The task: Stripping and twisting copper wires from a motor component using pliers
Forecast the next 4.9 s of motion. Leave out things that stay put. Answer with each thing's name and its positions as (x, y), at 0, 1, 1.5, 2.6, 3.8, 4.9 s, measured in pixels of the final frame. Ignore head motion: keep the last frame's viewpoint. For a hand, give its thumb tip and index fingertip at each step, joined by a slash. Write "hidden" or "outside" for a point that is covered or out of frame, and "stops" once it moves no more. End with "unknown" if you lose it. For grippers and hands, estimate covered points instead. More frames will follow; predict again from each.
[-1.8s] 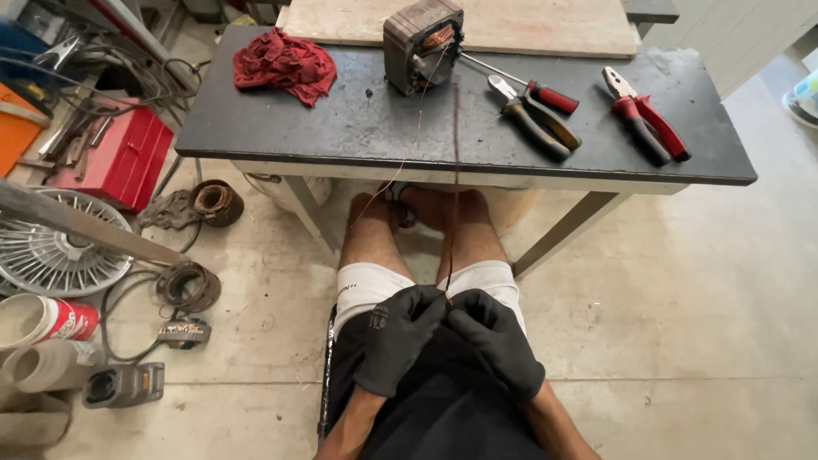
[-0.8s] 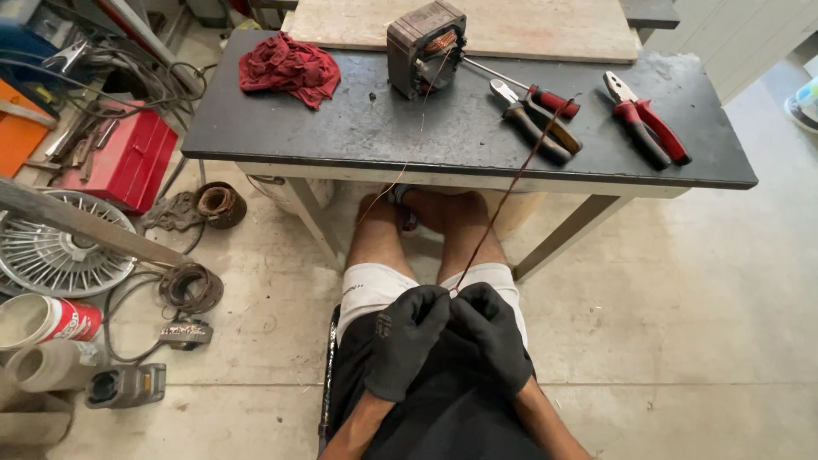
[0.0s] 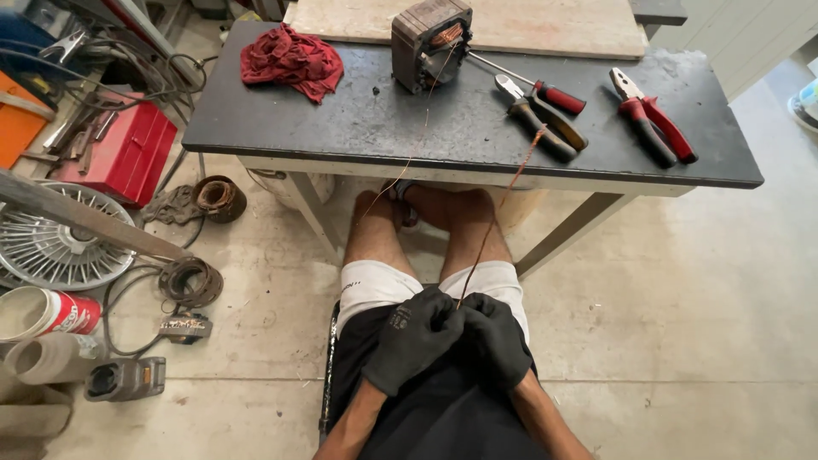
twisted copper wire with loop end: (496, 215) (490, 217) (489, 213) (414, 260) (420, 252) (433, 282)
left hand: (460, 312)/(449, 322) (457, 307)/(460, 305) (456, 313)/(457, 317) (436, 281)/(440, 276) (449, 278)/(452, 274) (424, 263)/(429, 261)
right hand: (460, 316)/(465, 323) (463, 296)/(465, 313) (464, 301)/(459, 311) (449, 316)/(455, 322) (460, 314)/(470, 316) (478, 330)/(467, 323)

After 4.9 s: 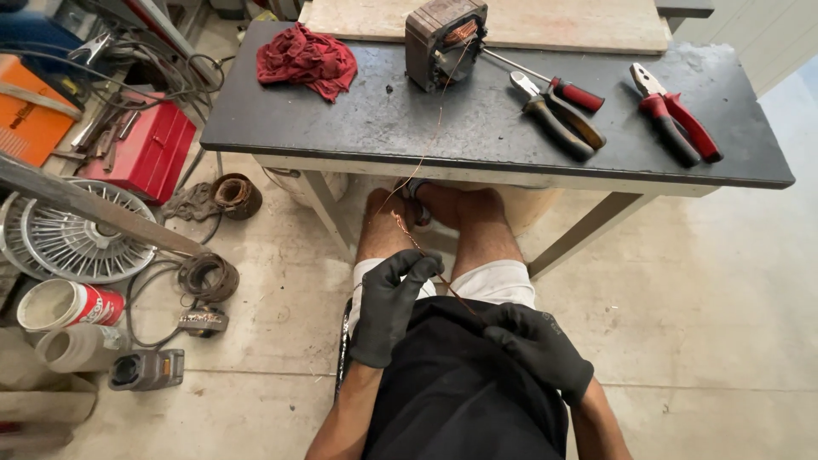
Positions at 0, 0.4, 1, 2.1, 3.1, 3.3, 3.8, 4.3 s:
twisted copper wire with loop end: (444, 281) (456, 295) (453, 297) (448, 238) (427, 244) (428, 240) stops
thin copper wire strand: (433, 137) (433, 137) (433, 137) (433, 137) (437, 93) stops
left hand: (434, 262)/(439, 261) (422, 258)/(431, 259) (416, 259)/(426, 259) (398, 219)/(411, 217) (395, 238)/(401, 232) stops
right hand: (488, 330)/(477, 323) (495, 334)/(492, 344) (496, 333)/(494, 329) (432, 236)/(426, 242) (443, 253)/(437, 247) (441, 247)/(437, 243) (438, 245)/(435, 246) (436, 241)/(432, 244)

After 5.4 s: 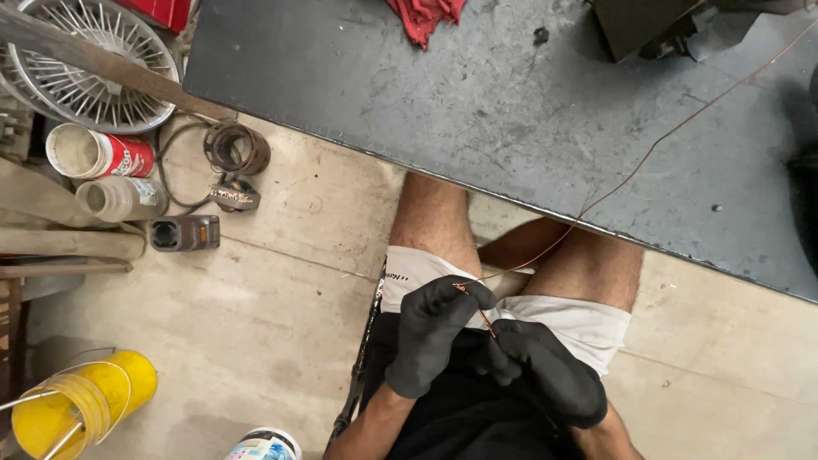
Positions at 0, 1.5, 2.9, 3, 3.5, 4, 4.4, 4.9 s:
twisted copper wire with loop end: (491, 330) (496, 323) (535, 365) (535, 376) (536, 412) (541, 421) (550, 426) (538, 426)
thin copper wire strand: (651, 149) (657, 145) (637, 162) (632, 158) (602, 190) (632, 208) (632, 213) (626, 212)
left hand: (476, 296)/(484, 300) (494, 314)/(505, 310) (478, 301)/(492, 301) (479, 304)/(492, 310) (459, 319)/(477, 332) (487, 343)/(500, 333) (484, 343)/(497, 345) (480, 342)/(489, 343)
right hand: (494, 340)/(505, 366) (505, 334)/(501, 343) (594, 430)/(587, 403) (596, 450)/(584, 420) outside/(567, 457) outside outside outside

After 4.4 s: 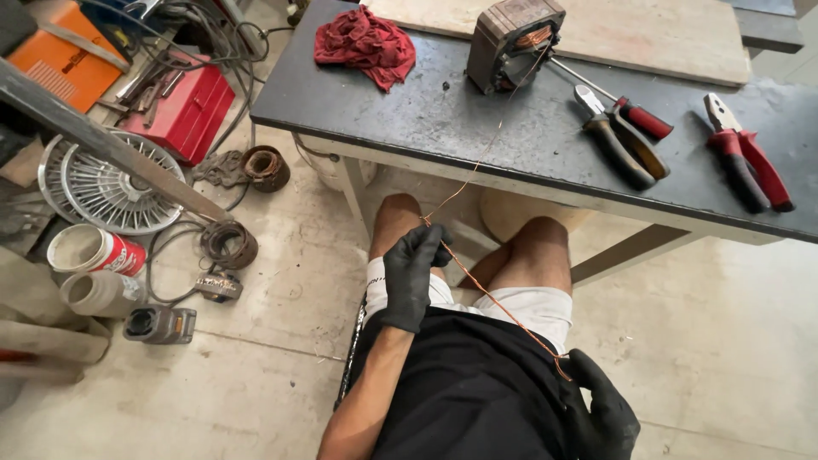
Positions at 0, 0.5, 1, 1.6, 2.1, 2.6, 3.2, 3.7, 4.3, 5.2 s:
twisted copper wire with loop end: (497, 303) (490, 310) (494, 308) (479, 310) (480, 304) (471, 301) (487, 305) (490, 299) (491, 300) (480, 303)
thin copper wire strand: (497, 130) (494, 130) (494, 131) (484, 130) (484, 131) (485, 133) (487, 131) (480, 130) stops
right hand: (566, 379)/(576, 351) (551, 390)/(554, 351) (561, 375)/(540, 382) (530, 380)/(520, 391) (516, 386)/(515, 356) (549, 364)/(562, 336) (535, 368)/(539, 390) (543, 364)/(531, 344) (551, 353)/(555, 374) (545, 367)/(530, 357)

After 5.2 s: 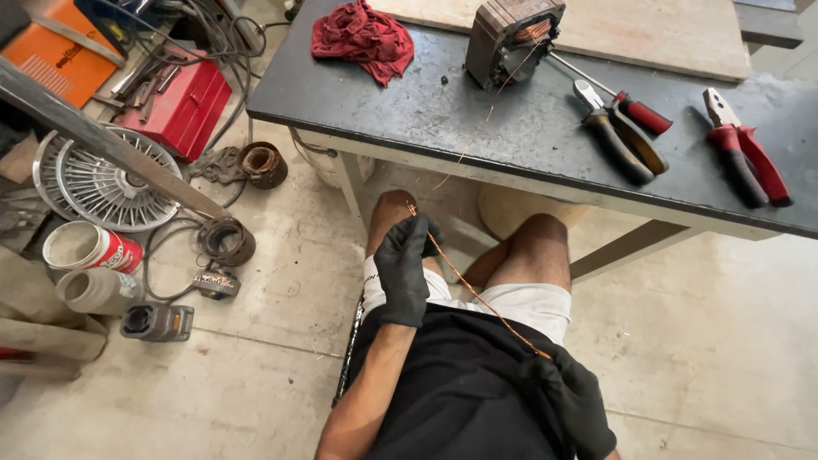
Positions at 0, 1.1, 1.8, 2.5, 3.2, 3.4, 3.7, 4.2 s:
twisted copper wire with loop end: (479, 298) (485, 298) (485, 305) (494, 264) (486, 237) (478, 235) (490, 236) (490, 222)
thin copper wire strand: (481, 125) (480, 125) (484, 125) (478, 124) (469, 112) (481, 104) (481, 98) (489, 86)
left hand: (422, 220)/(432, 231) (423, 220)/(432, 230) (427, 222)/(437, 232) (422, 219)/(435, 224) (425, 187)/(438, 198) (425, 180)/(428, 191) (417, 172)/(427, 182) (426, 167)/(432, 176)
right hand: (544, 361)/(529, 351) (534, 373)/(534, 344) (539, 352)/(542, 380) (584, 313)/(606, 288) (560, 261)/(560, 299) (549, 278)/(576, 302) (561, 298)/(560, 283) (564, 275)/(552, 277)

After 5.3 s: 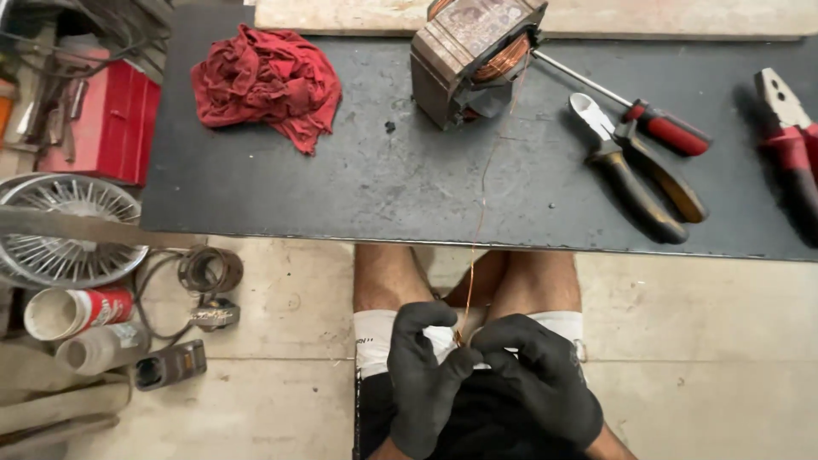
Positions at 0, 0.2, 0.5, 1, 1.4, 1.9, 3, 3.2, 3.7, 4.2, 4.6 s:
twisted copper wire with loop end: (481, 353) (469, 355) (581, 333) (575, 328) (586, 341) (585, 332) (602, 336) (604, 334) (608, 334) (612, 339) (616, 342)
thin copper wire strand: (484, 185) (488, 187) (486, 191) (479, 190) (481, 191) (485, 189) (498, 189) (500, 188) stops
left hand: (480, 350)/(446, 316) (467, 360)/(461, 333) (464, 366)/(446, 336) (457, 352)/(437, 332) (458, 347)/(441, 345) (463, 351)/(458, 334) (468, 341)/(464, 334) (468, 332)/(465, 332) (469, 322)/(470, 334) (467, 334)/(471, 307) (481, 330)/(478, 317)
right hand: (491, 354)/(481, 347) (493, 351)/(480, 352) (498, 356)/(478, 350) (492, 354)/(473, 342) (496, 356)/(476, 339) (483, 355)/(469, 334) (485, 345)/(481, 332) (488, 344)/(487, 332) (491, 335)/(493, 324) (497, 333)/(494, 320) (499, 336)/(496, 325)

